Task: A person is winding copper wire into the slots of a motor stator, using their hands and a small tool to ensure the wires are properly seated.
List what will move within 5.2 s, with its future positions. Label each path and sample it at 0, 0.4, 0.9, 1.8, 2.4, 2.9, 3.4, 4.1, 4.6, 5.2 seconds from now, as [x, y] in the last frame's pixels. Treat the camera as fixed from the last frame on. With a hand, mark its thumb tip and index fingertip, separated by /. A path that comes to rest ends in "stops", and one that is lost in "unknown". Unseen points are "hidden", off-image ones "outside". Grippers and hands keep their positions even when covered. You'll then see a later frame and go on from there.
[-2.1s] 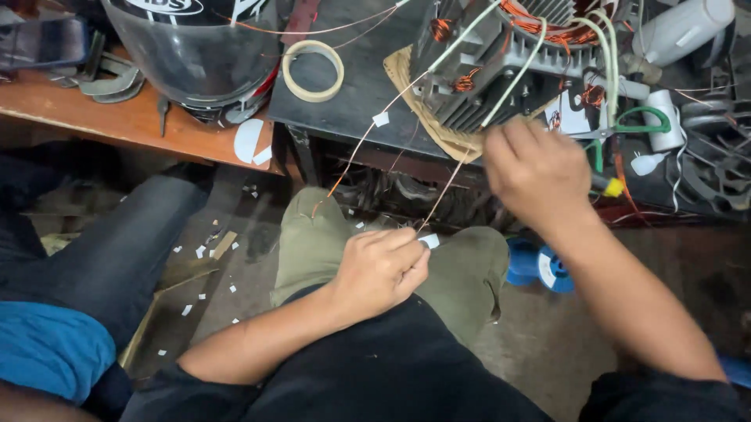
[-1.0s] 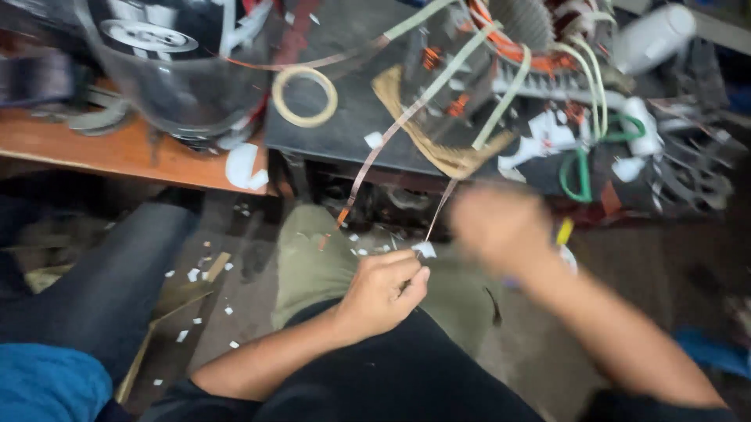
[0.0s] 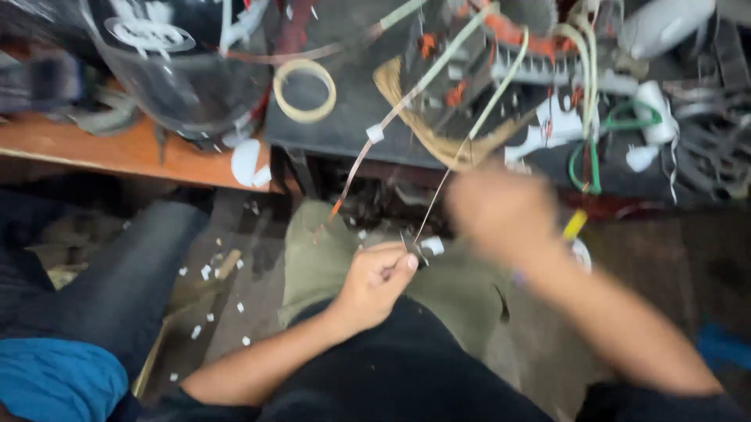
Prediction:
yellow and black utility knife: [564, 224] [477, 232] [474, 218] [619, 190] [629, 225] [633, 176] [571, 195] [538, 235] [557, 226] [533, 255]
copper lead wire with white sleeve: [467, 143] [471, 142] [519, 153] [483, 142] [482, 142] [489, 139] [471, 144] [469, 137] [474, 142] [475, 141]
left hand: [412, 251]/[389, 282] [386, 249]/[375, 261] [541, 297]/[545, 271] [443, 274]/[429, 284] [441, 278]/[427, 285] [444, 274]/[430, 284] [394, 243]/[387, 272] [392, 247]/[390, 276] [417, 268]/[409, 292] [411, 266]/[405, 289]
right hand: [466, 187]/[474, 198] [472, 182]/[463, 192] [472, 193]/[466, 194] [493, 182]/[490, 178] [489, 216]/[492, 208] [504, 186]/[510, 196] [465, 187]/[469, 191] [453, 202]/[459, 217] [467, 192]/[469, 200] [444, 235]/[450, 242]

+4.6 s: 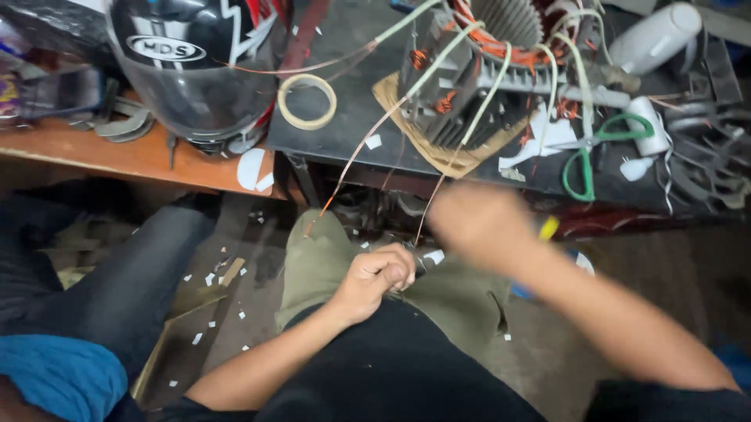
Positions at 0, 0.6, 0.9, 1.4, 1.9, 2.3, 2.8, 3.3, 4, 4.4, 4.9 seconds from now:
yellow and black utility knife: [540, 227] [518, 256] [463, 227] [484, 246] [584, 226] [577, 186] [601, 160] [598, 175] [504, 244] [468, 225] [549, 229]
copper lead wire with white sleeve: [460, 148] [460, 146] [454, 143] [523, 153] [474, 146] [467, 147] [471, 136] [471, 145] [462, 144] [476, 141] [470, 145]
copper lead wire with white sleeve: [390, 113] [390, 113] [390, 113] [418, 86] [417, 115] [416, 116] [393, 105] [393, 105] [393, 105] [393, 105] [414, 116]
left hand: [405, 267]/[398, 292] [398, 265]/[393, 290] [391, 248]/[383, 215] [478, 142]/[493, 126] [432, 245]/[416, 260] [429, 259]/[416, 270] [419, 258]/[404, 271] [405, 247]/[414, 266] [390, 242]/[397, 266] [411, 212]/[417, 217] [424, 248]/[412, 265]
right hand: [454, 195]/[456, 203] [432, 237]/[438, 243] [467, 177]/[457, 186] [476, 206]/[466, 219] [505, 228]/[487, 217] [464, 190]/[464, 184] [489, 166]/[485, 175] [479, 180]/[486, 184] [420, 244]/[421, 243] [466, 197]/[456, 206] [449, 236]/[449, 229]

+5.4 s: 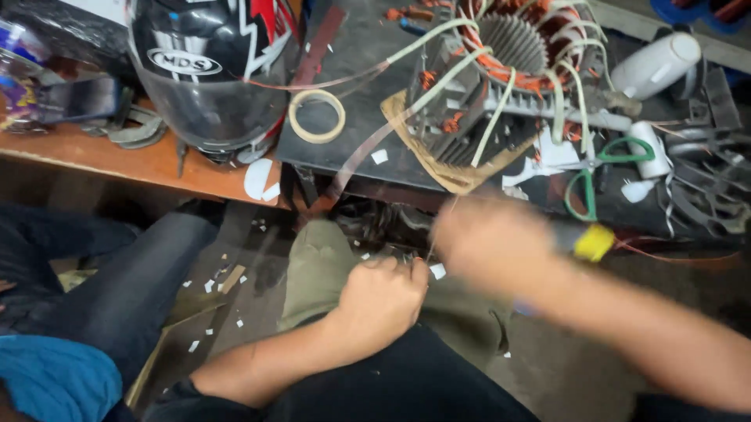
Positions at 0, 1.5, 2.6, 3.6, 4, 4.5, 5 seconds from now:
yellow and black utility knife: [569, 239] [552, 226] [582, 261] [532, 265] [524, 257] [514, 248] [519, 253]
copper lead wire with white sleeve: [401, 117] [401, 117] [401, 117] [401, 117] [401, 117] [423, 137] [408, 119]
left hand: [409, 279]/[411, 270] [402, 258]/[409, 277] [428, 268]/[409, 280] [412, 272]/[400, 295] [418, 291]/[403, 301] [386, 202]/[374, 198] [401, 255]/[397, 268]
right hand: [481, 216]/[474, 216] [445, 222]/[453, 226] [499, 240]/[501, 243] [449, 235]/[455, 243] [453, 237]/[452, 240] [495, 236]/[493, 239] [473, 247]/[467, 240]

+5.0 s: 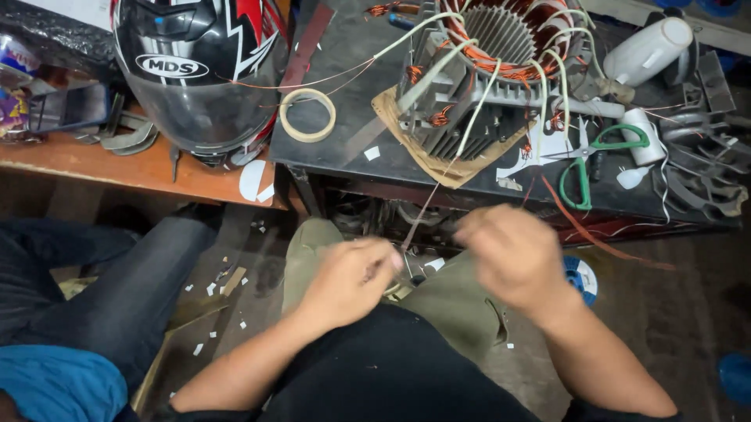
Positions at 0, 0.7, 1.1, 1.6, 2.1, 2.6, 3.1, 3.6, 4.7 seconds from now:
yellow and black utility knife: [511, 246] [519, 254] [554, 221] [474, 232] [517, 225] [565, 217] [564, 212] [493, 344] [466, 263]
copper lead wire with white sleeve: [397, 113] [397, 113] [397, 113] [397, 113] [434, 142] [431, 142] [401, 126] stops
left hand: [394, 253]/[391, 267] [405, 273]/[387, 298] [407, 278]/[391, 304] [427, 249]/[424, 260] [396, 265]/[379, 289] [415, 279]/[399, 296] [410, 293]/[390, 306] [346, 257]/[335, 277] [460, 173]/[467, 165]
right hand: [464, 242]/[458, 235] [427, 232]/[437, 243] [442, 218]/[453, 228] [455, 217]/[450, 229] [510, 216]/[510, 222] [465, 200]/[468, 206] [460, 220]/[459, 224] [476, 308]/[474, 320] [447, 236]/[449, 234]

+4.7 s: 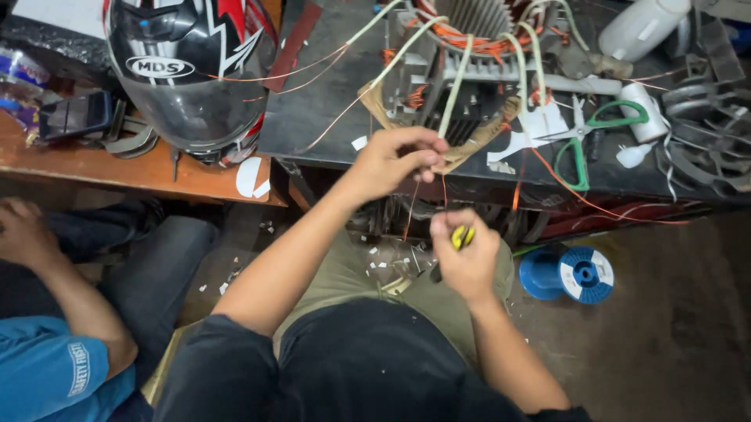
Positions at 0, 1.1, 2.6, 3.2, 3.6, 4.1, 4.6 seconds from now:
yellow and black utility knife: [453, 246] [467, 254] [542, 201] [505, 223] [560, 167] [498, 223] hidden
copper lead wire with white sleeve: [440, 143] [445, 139] [454, 142] [453, 140] [457, 145] [451, 142] [436, 137]
left hand: [441, 155]/[448, 146] [425, 241]/[437, 245] [400, 281]/[402, 278] [387, 276]/[385, 262] [394, 276]/[384, 267] [379, 283]/[386, 289] [359, 252]/[362, 255]
right hand: [433, 220]/[435, 218] [471, 252]/[469, 241] [442, 196]/[458, 191] [398, 222]/[426, 216] [446, 164]/[464, 178] [407, 214]/[427, 209] [425, 168]/[437, 168]

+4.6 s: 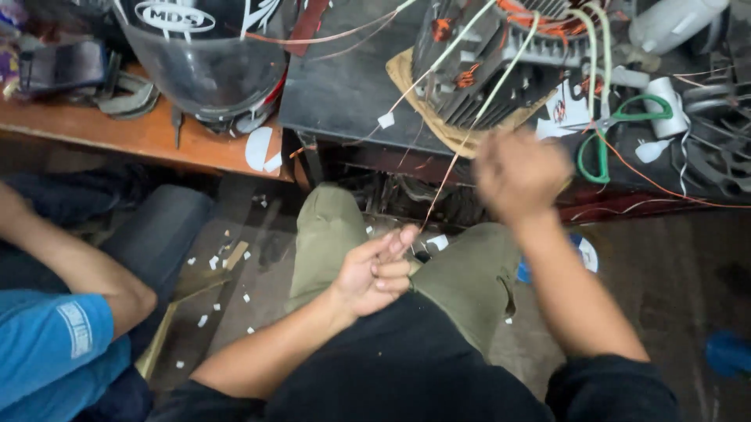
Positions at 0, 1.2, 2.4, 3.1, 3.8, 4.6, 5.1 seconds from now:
yellow and black utility knife: hidden [551, 222] [508, 219] [535, 191] [547, 224] [574, 174] [561, 177]
copper lead wire with white sleeve: [474, 123] [482, 125] [491, 111] [518, 111] [489, 125] [477, 124] [478, 117]
left hand: [393, 238]/[398, 241] [403, 243]/[409, 266] [366, 52]/[381, 27] [486, 240]/[461, 265] [445, 240]/[422, 262] [434, 238]/[412, 261] [432, 235]/[411, 257]
right hand: [478, 157]/[487, 157] [465, 193]/[475, 188] [512, 181]/[495, 189] [530, 184]/[526, 176] [464, 217]/[467, 219] [477, 151]/[486, 153] [463, 175]/[468, 178]

